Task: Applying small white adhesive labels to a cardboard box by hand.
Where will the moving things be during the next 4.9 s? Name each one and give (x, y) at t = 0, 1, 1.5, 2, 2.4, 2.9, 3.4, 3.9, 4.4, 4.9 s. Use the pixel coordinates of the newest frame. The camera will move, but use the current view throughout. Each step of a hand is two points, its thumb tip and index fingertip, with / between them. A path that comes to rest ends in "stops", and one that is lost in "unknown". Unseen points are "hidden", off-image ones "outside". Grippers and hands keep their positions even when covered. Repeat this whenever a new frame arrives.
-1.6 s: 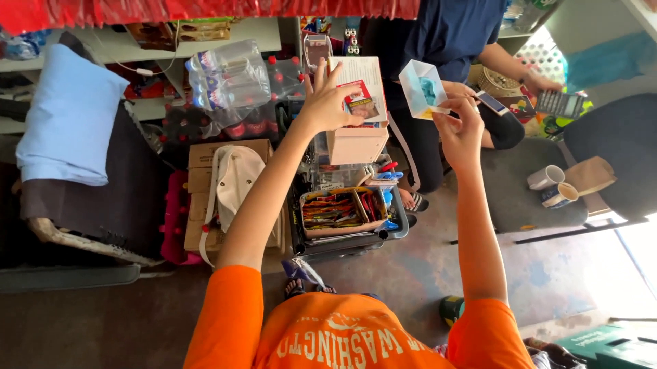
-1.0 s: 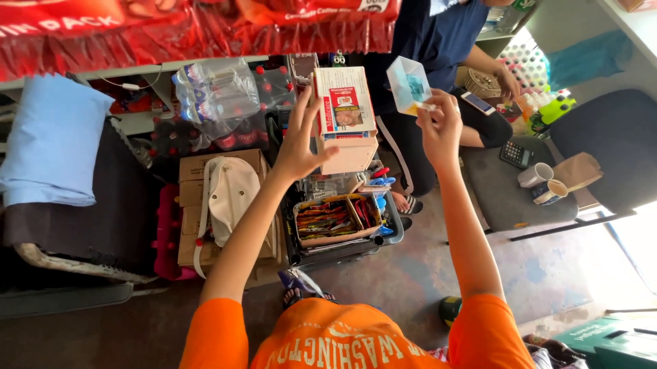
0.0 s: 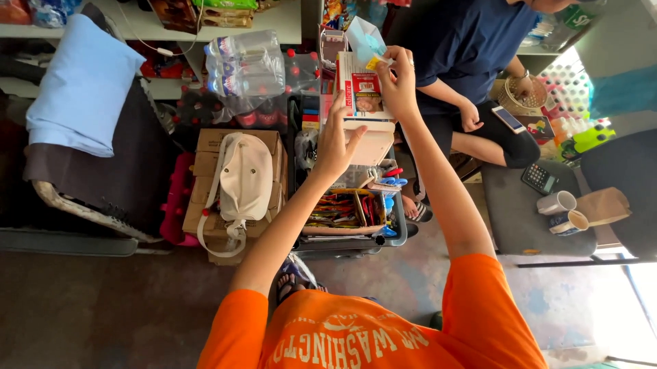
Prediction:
clear plastic drawer with teal packets: (368, 43) (372, 46) (370, 56) (377, 50) (331, 78) (290, 98) (334, 136) (323, 130) (334, 139) hidden
flat red and white Marlboro box: (365, 88) (367, 93) (365, 96) (367, 95) (356, 98) stops
left hand: (365, 126)/(353, 109) (366, 129)/(351, 118) (358, 127)/(344, 111) (373, 134)/(345, 92) (302, 103)/(289, 76) (270, 109)/(271, 98) (315, 123)/(324, 125) (313, 116)/(319, 126) (319, 128)/(331, 129) (339, 148)/(338, 124)
right hand: (381, 60)/(383, 61) (387, 67)/(389, 67) (383, 77)/(384, 76) (390, 70)/(393, 66) (346, 98)/(350, 97) (319, 92)/(327, 66) (416, 112)/(408, 107) (413, 123)/(408, 115) (400, 121)/(402, 110) (403, 128)/(404, 116)

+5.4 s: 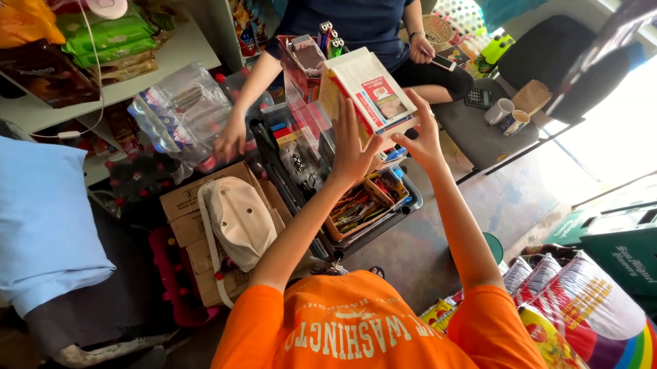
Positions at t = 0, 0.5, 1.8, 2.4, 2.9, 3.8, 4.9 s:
flat red and white Marlboro box: (372, 91) (372, 89) (376, 85) (381, 83) (374, 85) (373, 84) (382, 100)
left hand: (381, 136)/(351, 98) (385, 133)/(354, 98) (379, 125)/(367, 106) (385, 115)/(369, 98) (370, 115)/(369, 107) (384, 125)/(374, 110) (376, 131)/(363, 113)
right hand: (388, 139)/(408, 89) (393, 126)/(404, 92) (407, 128)/(408, 128) (416, 120)/(417, 122) (405, 112)/(414, 100) (402, 108)/(406, 104) (397, 112)/(403, 96)

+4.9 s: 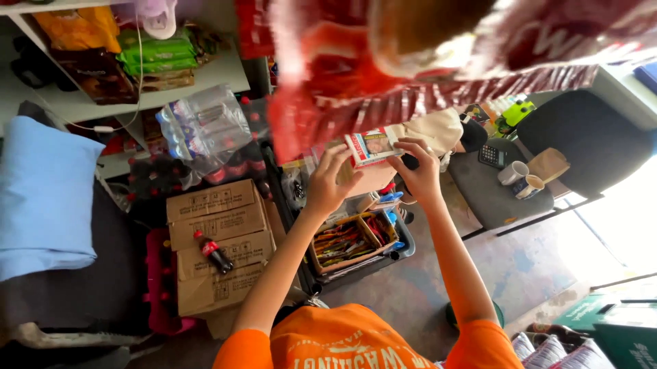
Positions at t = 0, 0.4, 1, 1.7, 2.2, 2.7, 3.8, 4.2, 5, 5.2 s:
clear plastic drawer with white packets: hidden hidden hidden (310, 142) (311, 139) (296, 153) (311, 187) (315, 201) (362, 190) (363, 192)
flat red and white Marlboro box: (374, 142) (367, 129) stops
left hand: (363, 171)/(353, 151) (316, 145)/(320, 149) (328, 128)/(328, 140) (303, 135)/(300, 143) (301, 135)/(301, 139) (275, 149)/(270, 159) (274, 183)/(285, 165) (291, 195)/(298, 183) (387, 187)/(349, 162) (389, 192)/(352, 165)
right hand: (386, 156)/(395, 142) (402, 153)/(411, 143) (433, 244)/(436, 237) (421, 261)/(434, 256) (430, 275)/(443, 270) (400, 257)/(407, 249) (316, 169)/(308, 165) (309, 199)/(307, 177) (371, 182)/(344, 179) (367, 183)/(339, 181)

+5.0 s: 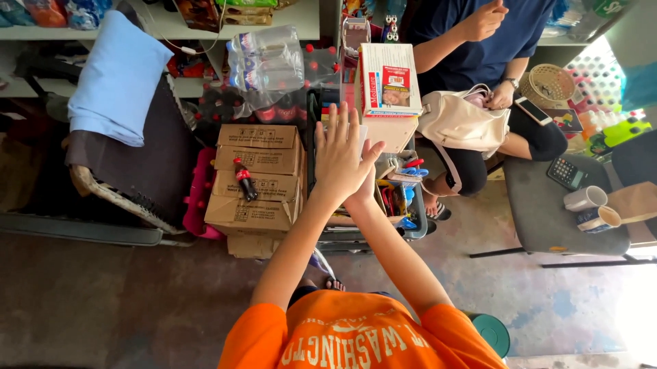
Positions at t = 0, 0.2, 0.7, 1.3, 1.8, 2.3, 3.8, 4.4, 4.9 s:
clear plastic drawer with white packets: (361, 140) (361, 143) (348, 160) (352, 158) (353, 153) (346, 119) (385, 66) (391, 80) (383, 94)
left hand: (386, 144)/(357, 110) (384, 148)/(358, 114) (357, 139)/(332, 101) (344, 138)/(332, 109) (349, 168)/(330, 137) (341, 139)/(322, 115) (374, 85)/(363, 75) (379, 87)/(379, 82) (310, 83)/(336, 75)
right hand: (369, 133)/(347, 126) (367, 134)/(342, 126) (360, 142)/(332, 139) (368, 141)/(336, 136) (376, 145)/(349, 135) (378, 115)/(384, 97) (383, 86)/(381, 87) (391, 49)/(389, 48) (346, 91)/(344, 86)

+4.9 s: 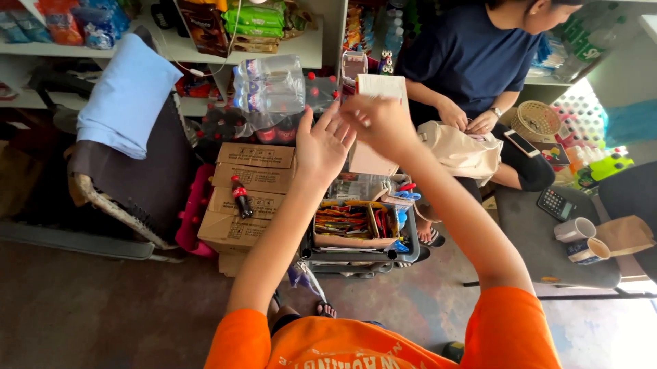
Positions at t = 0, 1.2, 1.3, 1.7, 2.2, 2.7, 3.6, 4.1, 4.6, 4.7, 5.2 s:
left hand: (311, 106)/(336, 100) (290, 126)/(327, 109) (291, 127)/(328, 110) (294, 125)/(330, 110) (300, 124)/(336, 110) (294, 127)/(333, 113) (297, 122)/(336, 110) (302, 124)/(337, 113) (294, 126)/(331, 113) (291, 129)/(327, 115) (288, 132)/(323, 118)
right hand: (344, 115)/(343, 111) (372, 110)/(380, 109) (370, 111)/(379, 109) (381, 99)/(389, 98) (335, 141)/(346, 143) (375, 118)/(378, 115) (373, 125)/(374, 118) (345, 122)/(344, 123) (421, 98)/(416, 87) (468, 88)/(466, 72) (417, 140)/(411, 116)

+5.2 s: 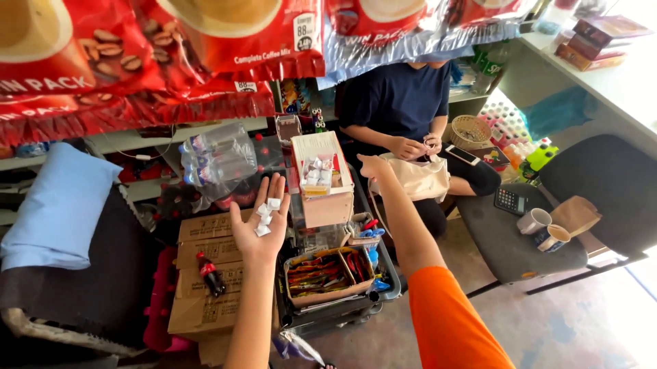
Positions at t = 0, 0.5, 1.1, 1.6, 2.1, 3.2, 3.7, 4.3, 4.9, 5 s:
left hand: (232, 202)/(264, 180) (238, 192)/(269, 170) (242, 196)/(278, 178) (235, 198)/(271, 176) (236, 196)/(274, 175) (240, 198)/(275, 175) (237, 197)/(275, 173) (241, 202)/(275, 181) stops
right hand: (367, 174)/(356, 153) (347, 131)/(345, 125) (322, 158)/(315, 152) (320, 161)/(315, 151) (308, 166)/(300, 154) (287, 206)/(281, 210) (293, 214)/(276, 226) (328, 148)/(327, 146) (322, 153)/(314, 148) (322, 157)/(313, 148)

